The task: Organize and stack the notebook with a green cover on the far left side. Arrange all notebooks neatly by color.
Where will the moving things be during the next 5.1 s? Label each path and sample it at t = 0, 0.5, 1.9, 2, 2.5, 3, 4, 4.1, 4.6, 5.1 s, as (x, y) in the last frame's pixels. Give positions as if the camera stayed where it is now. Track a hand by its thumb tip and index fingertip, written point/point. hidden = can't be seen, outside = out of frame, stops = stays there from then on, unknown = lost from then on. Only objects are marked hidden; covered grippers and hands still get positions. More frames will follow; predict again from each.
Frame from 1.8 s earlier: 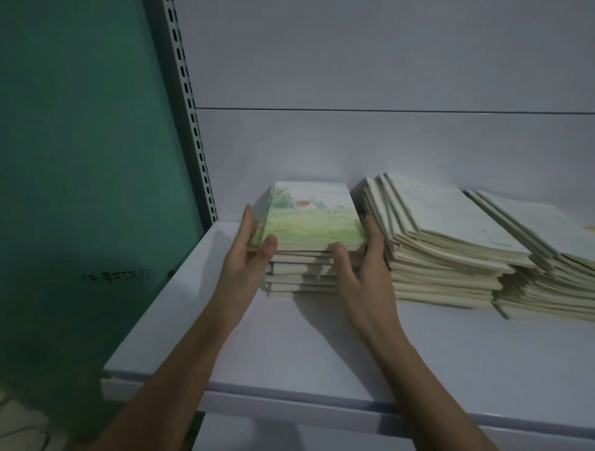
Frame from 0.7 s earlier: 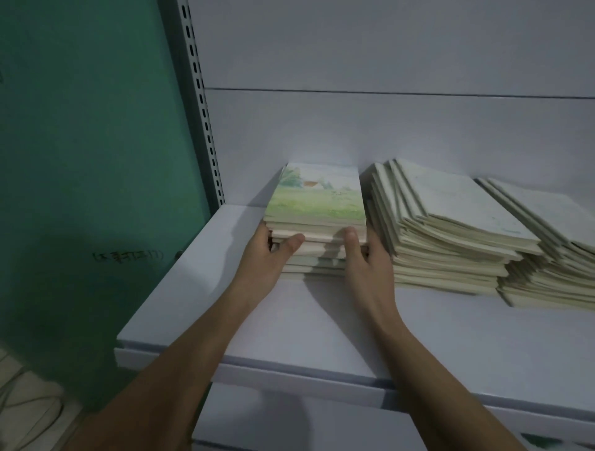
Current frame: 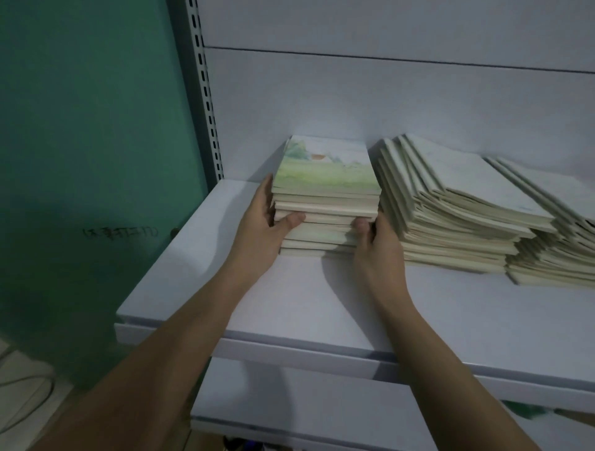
tall stack of cream notebooks: (460, 198) (460, 198) (460, 198) (460, 198) (460, 198) (460, 198) (453, 193) (450, 193) (448, 194) (457, 193)
left hand: (300, 218)/(281, 180) (304, 237)/(297, 197) (302, 244)/(297, 210) (299, 234)/(298, 207) (311, 213)/(304, 193) (286, 203)/(275, 177) (471, 210)/(442, 147) (469, 213)/(445, 142) (481, 217)/(429, 125) (447, 233)/(464, 138)
right hand: (364, 218)/(357, 211) (338, 239)/(348, 218) (348, 242)/(348, 246) (357, 240)/(352, 244) (348, 214)/(352, 200) (427, 257)/(407, 226) (501, 183)/(501, 169) (497, 196)/(497, 173) (494, 182)/(489, 188) (502, 227)/(478, 184)

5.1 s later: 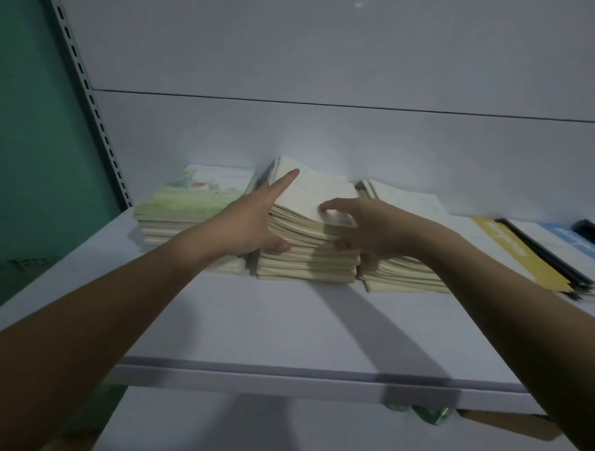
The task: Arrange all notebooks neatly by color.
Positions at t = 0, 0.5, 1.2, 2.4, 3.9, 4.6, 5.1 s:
shorter stack of cream notebooks: (409, 223) (409, 223) (409, 223) (409, 223) (397, 228) (415, 224) (405, 228)
stack of yellow-striped notebooks: (507, 251) (507, 251) (507, 251) (507, 251) (507, 251) (507, 251) (489, 252)
left hand: (291, 250)/(298, 167) (285, 266)/(301, 187) (283, 278)/(271, 260) (265, 260)/(267, 242) (382, 284)/(351, 293) (497, 277)/(460, 289) (507, 291)/(512, 253)
right hand: (333, 242)/(319, 205) (345, 260)/(318, 208) (342, 278)/(366, 295) (380, 301)/(386, 322) (440, 290)/(427, 228) (473, 293)/(478, 214) (535, 302)/(516, 264)

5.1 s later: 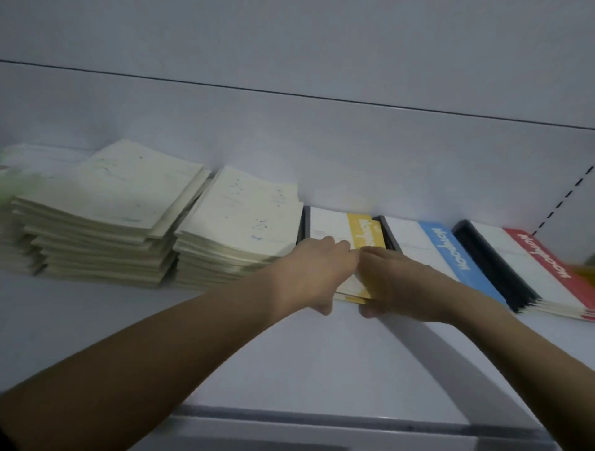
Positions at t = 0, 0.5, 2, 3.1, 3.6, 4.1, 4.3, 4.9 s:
left hand: (331, 298)/(347, 256) (328, 295)/(346, 254) (316, 271)/(346, 250) (423, 298)/(441, 256) (429, 295)/(438, 261) (430, 306)/(437, 264) (499, 301)/(484, 256) (565, 249)/(514, 250)
right hand: (359, 311)/(353, 268) (372, 289)/(360, 268) (363, 300)/(367, 252) (480, 298)/(458, 271) (447, 254)/(451, 243) (474, 251)/(465, 243) (545, 241)/(528, 240) (593, 257)/(572, 261)

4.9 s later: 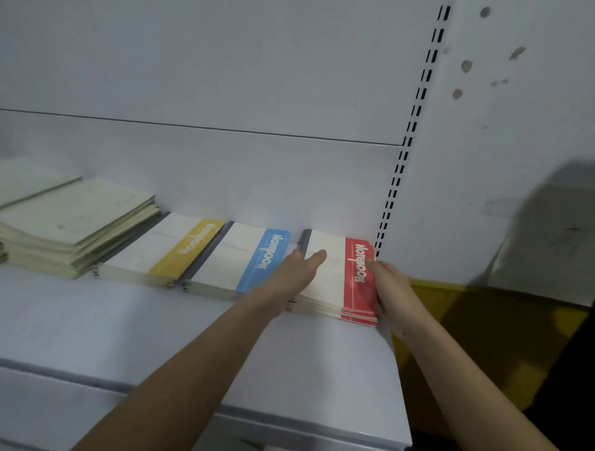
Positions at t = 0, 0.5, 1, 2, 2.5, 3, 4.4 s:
left hand: (324, 250)/(309, 253) (331, 288)/(322, 254) (316, 304)/(324, 266) (312, 314)/(311, 280) (313, 312)/(311, 281) (316, 311)/(310, 280) (235, 240)/(224, 243)
right hand: (365, 260)/(356, 265) (345, 277)/(354, 251) (349, 324)/(352, 264) (345, 316)/(358, 273) (343, 316)/(360, 275) (348, 314)/(365, 275) (359, 250)/(375, 246)

